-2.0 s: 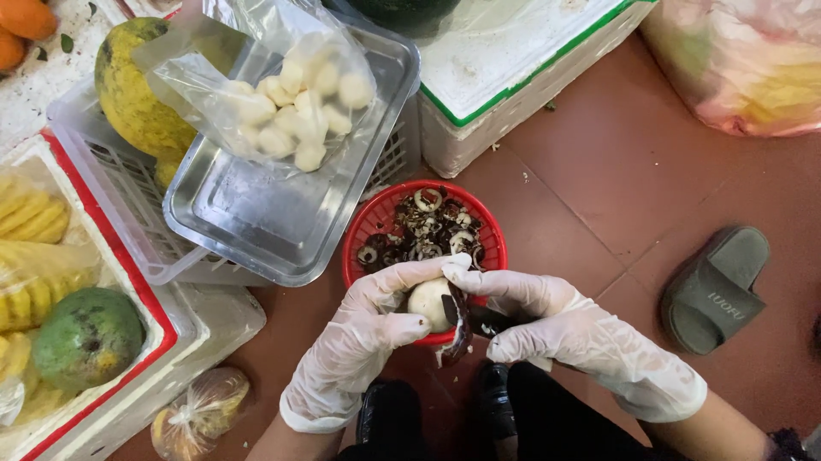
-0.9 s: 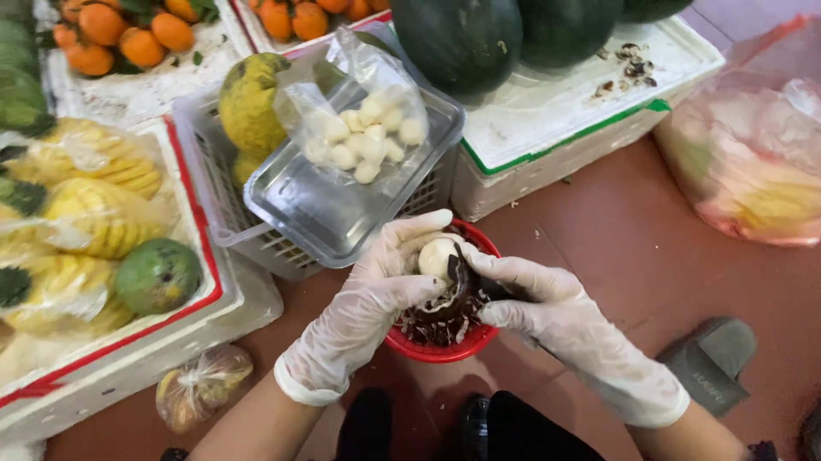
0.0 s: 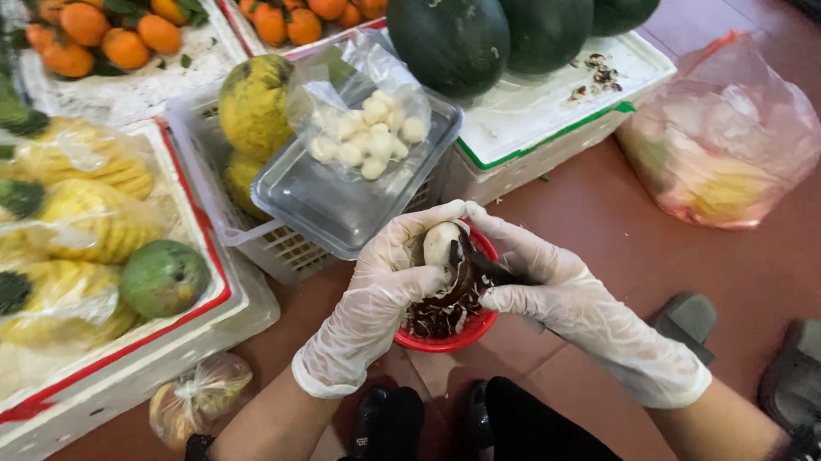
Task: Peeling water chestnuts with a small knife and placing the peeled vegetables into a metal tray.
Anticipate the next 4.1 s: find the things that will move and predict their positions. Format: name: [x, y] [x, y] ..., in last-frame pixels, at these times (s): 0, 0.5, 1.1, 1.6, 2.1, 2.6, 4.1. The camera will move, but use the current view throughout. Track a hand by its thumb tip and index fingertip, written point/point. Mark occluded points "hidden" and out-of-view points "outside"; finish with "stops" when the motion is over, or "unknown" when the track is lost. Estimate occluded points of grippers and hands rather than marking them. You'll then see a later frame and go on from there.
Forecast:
water chestnut: [443, 246] [459, 237] [461, 254] [458, 249] [456, 253] [456, 255] [433, 270]
small knife with dark blade: [504, 278] [516, 264] [520, 290] [512, 274] [509, 284] [509, 280] [496, 297]
left hand: [446, 277]/[458, 210] [460, 259]/[461, 205] [466, 271]/[466, 226] [463, 263]/[465, 224] [461, 268]/[468, 228] [464, 273]/[463, 230] [441, 282]/[456, 254]
right hand: [488, 303]/[463, 220] [491, 284]/[484, 232] [484, 292]/[478, 241] [491, 292]/[480, 239] [492, 292]/[474, 241] [473, 289]/[470, 239] [473, 294]/[458, 254]

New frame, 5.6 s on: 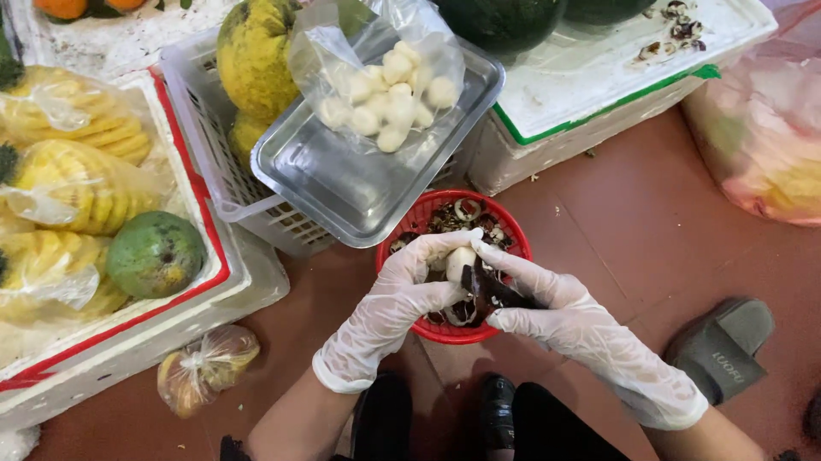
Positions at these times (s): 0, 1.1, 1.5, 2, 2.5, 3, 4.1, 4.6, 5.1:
water chestnut: [460, 265] [469, 271] [467, 265] [465, 269] [471, 271] [471, 268] [438, 246] [430, 240] [442, 242]
small knife with dark blade: [516, 300] [539, 319] [525, 298] [528, 309] [536, 317] [540, 313] [556, 313] [569, 350] [567, 376]
left hand: [469, 289]/[473, 235] [482, 292]/[481, 237] [481, 292]/[480, 238] [474, 294]/[474, 243] [466, 296]/[472, 214] [472, 289]/[485, 243] [458, 267]/[436, 225] [449, 256]/[427, 216] [464, 258]/[443, 217]
right hand: [493, 320]/[481, 250] [496, 312]/[488, 241] [497, 304]/[483, 242] [502, 302]/[481, 250] [499, 305]/[480, 247] [512, 304]/[487, 248] [528, 276]/[513, 221] [550, 291]/[529, 313] [539, 322]/[528, 343]

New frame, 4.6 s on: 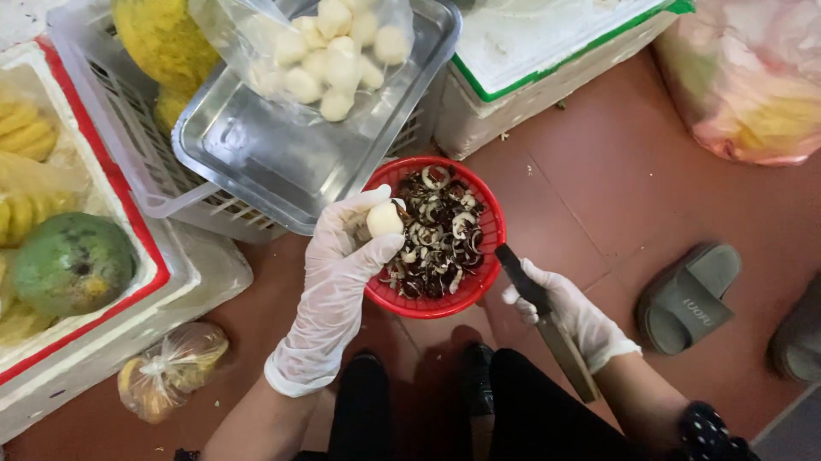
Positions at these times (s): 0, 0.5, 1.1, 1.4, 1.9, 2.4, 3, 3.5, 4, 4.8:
water chestnut: [385, 222] [398, 223] [434, 238] [444, 245] [445, 246] [443, 253] stops
small knife with dark blade: [544, 315] [543, 340] [528, 300] [508, 293] [507, 289] [507, 305] [496, 288] [517, 314] [500, 292] [500, 297]
left hand: [406, 239]/[380, 194] [423, 239]/[398, 194] [442, 267]/[438, 205] [454, 275]/[450, 210] [452, 273]/[449, 217] [455, 279]/[451, 222] [446, 274]/[443, 219] [448, 277]/[445, 222] [452, 275]/[445, 222] [447, 281]/[449, 219]
right hand: [523, 257]/[503, 281] [514, 289]/[504, 311] [508, 308]/[489, 212] [474, 316]/[467, 231] [474, 314]/[467, 235] [475, 304]/[459, 239] [470, 315]/[456, 245] [493, 294]/[459, 237] [466, 311]/[455, 230] [472, 308]/[457, 237]

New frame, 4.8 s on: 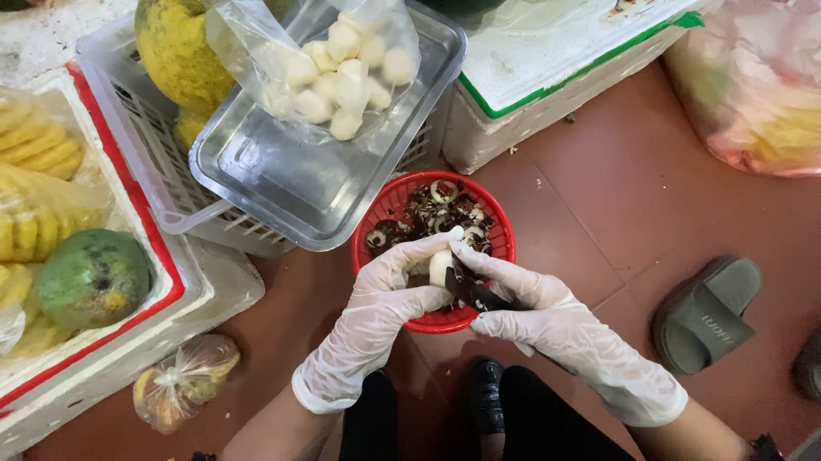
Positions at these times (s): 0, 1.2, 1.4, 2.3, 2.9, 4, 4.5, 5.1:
water chestnut: [441, 268] [435, 263] [431, 264] [431, 264] [414, 249] [417, 255] [429, 253] [422, 261]
small knife with dark blade: [505, 312] [495, 307] [494, 305] [508, 331] [496, 316] [492, 303] [524, 327] [497, 312]
left hand: [452, 296]/[454, 234] [446, 282]/[445, 235] [444, 290]/[439, 240] [448, 289]/[427, 236] [409, 264]/[423, 220] [418, 268]/[423, 231] [424, 270]/[430, 225] [410, 254]/[430, 226]
right hand: [477, 323]/[462, 251] [466, 328]/[455, 254] [463, 325]/[453, 258] [474, 299]/[451, 250] [463, 326]/[456, 232] [462, 317]/[450, 260] [486, 290]/[460, 235] [470, 325]/[454, 255]

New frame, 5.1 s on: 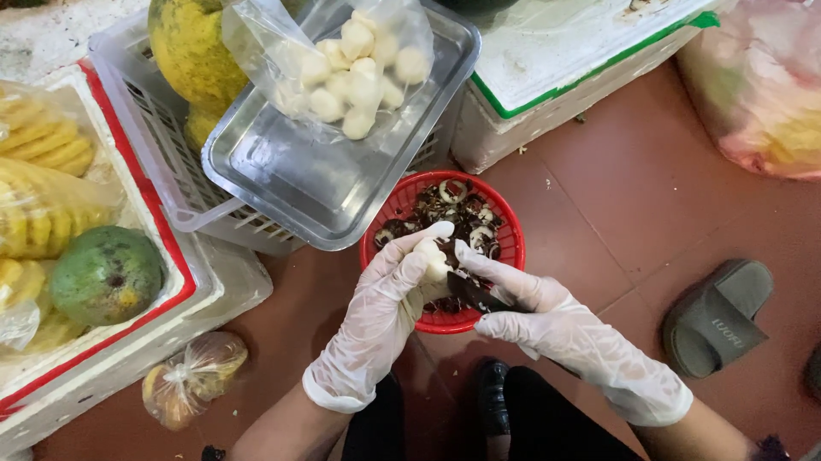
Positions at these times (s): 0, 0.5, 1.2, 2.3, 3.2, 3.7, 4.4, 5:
small knife with dark blade: [508, 314] [506, 306] [528, 326] [529, 328] [512, 325] [529, 334] [531, 323] [501, 307]
right hand: [481, 326]/[464, 255] [479, 321]/[466, 262] [486, 305]/[463, 255] [491, 311]/[463, 260] [477, 320]/[464, 261] [491, 307]/[469, 263] [507, 287]/[477, 253] [475, 319]/[463, 248]

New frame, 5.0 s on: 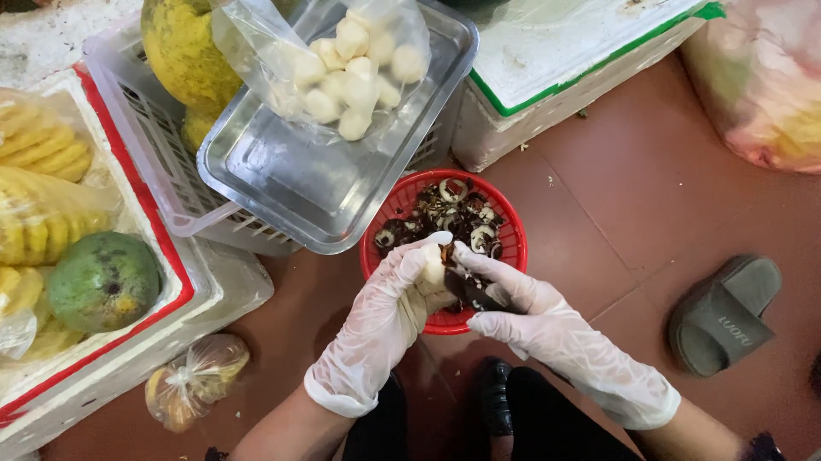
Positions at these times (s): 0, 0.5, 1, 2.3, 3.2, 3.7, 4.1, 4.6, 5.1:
small knife with dark blade: [500, 311] [505, 318] [519, 331] [498, 308] [499, 306] [539, 323] [504, 314] [508, 319] [522, 325]
left hand: [418, 258]/[441, 236] [424, 261]/[438, 241] [437, 273]/[436, 237] [407, 247]/[438, 236] [423, 260]/[441, 238] [420, 253]/[448, 234] [422, 260]/[439, 226] [425, 262]/[440, 237] [430, 263]/[437, 238]
right hand: [474, 324]/[462, 251] [472, 326]/[455, 260] [477, 317]/[456, 259] [468, 335]/[456, 258] [472, 331]/[461, 254] [511, 297]/[481, 233] [475, 328]/[458, 254] [477, 321]/[459, 262] [496, 298]/[471, 260]

